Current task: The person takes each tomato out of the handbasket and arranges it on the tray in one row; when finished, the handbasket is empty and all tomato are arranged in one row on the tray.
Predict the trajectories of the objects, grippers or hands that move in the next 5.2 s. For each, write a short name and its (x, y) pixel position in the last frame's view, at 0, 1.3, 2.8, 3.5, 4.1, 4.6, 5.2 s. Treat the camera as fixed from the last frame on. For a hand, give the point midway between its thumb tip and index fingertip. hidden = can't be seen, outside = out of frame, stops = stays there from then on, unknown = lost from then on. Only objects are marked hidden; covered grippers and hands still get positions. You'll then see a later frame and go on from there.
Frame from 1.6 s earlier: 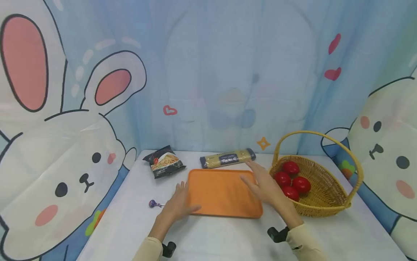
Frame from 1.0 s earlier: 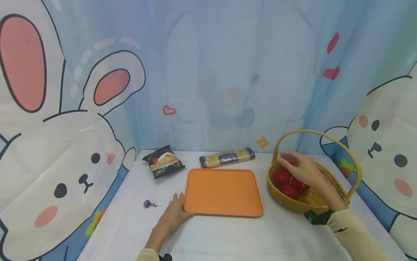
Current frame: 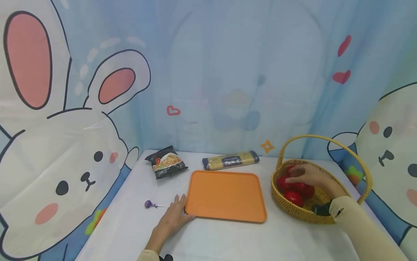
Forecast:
red tomato: (285, 183) (285, 175) (253, 179) (217, 189) (205, 190) (199, 188) (198, 189)
right hand: (297, 175) (293, 176) (257, 178) (224, 186) (213, 187) (207, 184) (206, 186)

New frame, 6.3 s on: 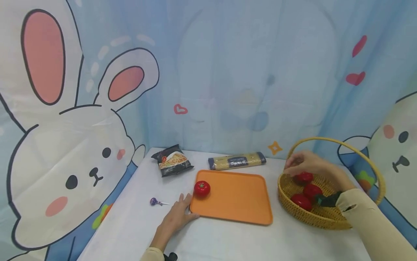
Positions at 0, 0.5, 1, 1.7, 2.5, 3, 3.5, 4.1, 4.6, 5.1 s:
red tomato: (303, 177) (302, 174) (304, 178) (307, 173) (286, 171) (249, 179) (227, 186) (222, 189) stops
right hand: (294, 170) (309, 172) (312, 179) (314, 172) (289, 170) (254, 177) (233, 184) (229, 187) (227, 188) (229, 184)

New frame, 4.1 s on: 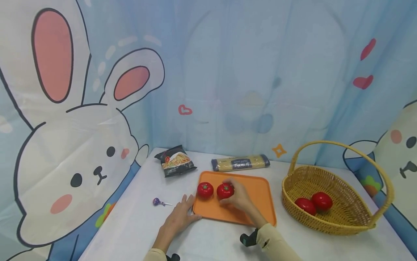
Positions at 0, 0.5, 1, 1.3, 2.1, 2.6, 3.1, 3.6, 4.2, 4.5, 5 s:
red tomato: (321, 202) (321, 202) (321, 202) (321, 202) (313, 181) (307, 181) (308, 181) (314, 183) (312, 177) (302, 179) (278, 188)
right hand: (232, 189) (231, 190) (232, 186) (243, 183) (326, 180) (315, 177) (317, 179) (323, 180) (317, 175) (305, 178) (280, 186)

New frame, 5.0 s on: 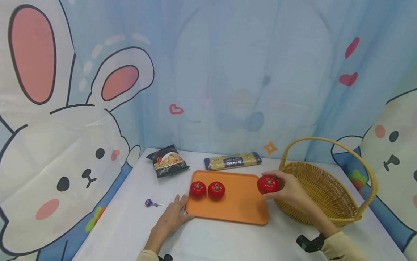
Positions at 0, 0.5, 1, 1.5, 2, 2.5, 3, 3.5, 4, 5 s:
red tomato: (268, 185) (248, 190) (242, 194) (237, 193) stops
red tomato: (287, 189) (287, 189) (287, 189) (287, 189) (287, 189) (287, 189) (292, 180) (294, 176) (291, 178) (293, 175)
right hand: (271, 183) (253, 187) (247, 192) (243, 191) (242, 187) (272, 181) unknown

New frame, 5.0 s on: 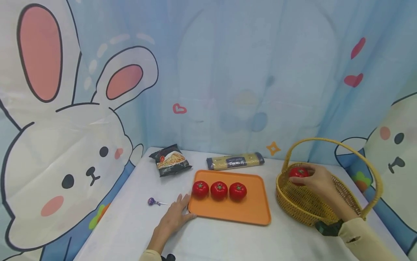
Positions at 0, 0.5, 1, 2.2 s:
red tomato: (299, 175) (288, 177) (267, 184) (258, 193)
right hand: (303, 171) (293, 174) (273, 180) (265, 189)

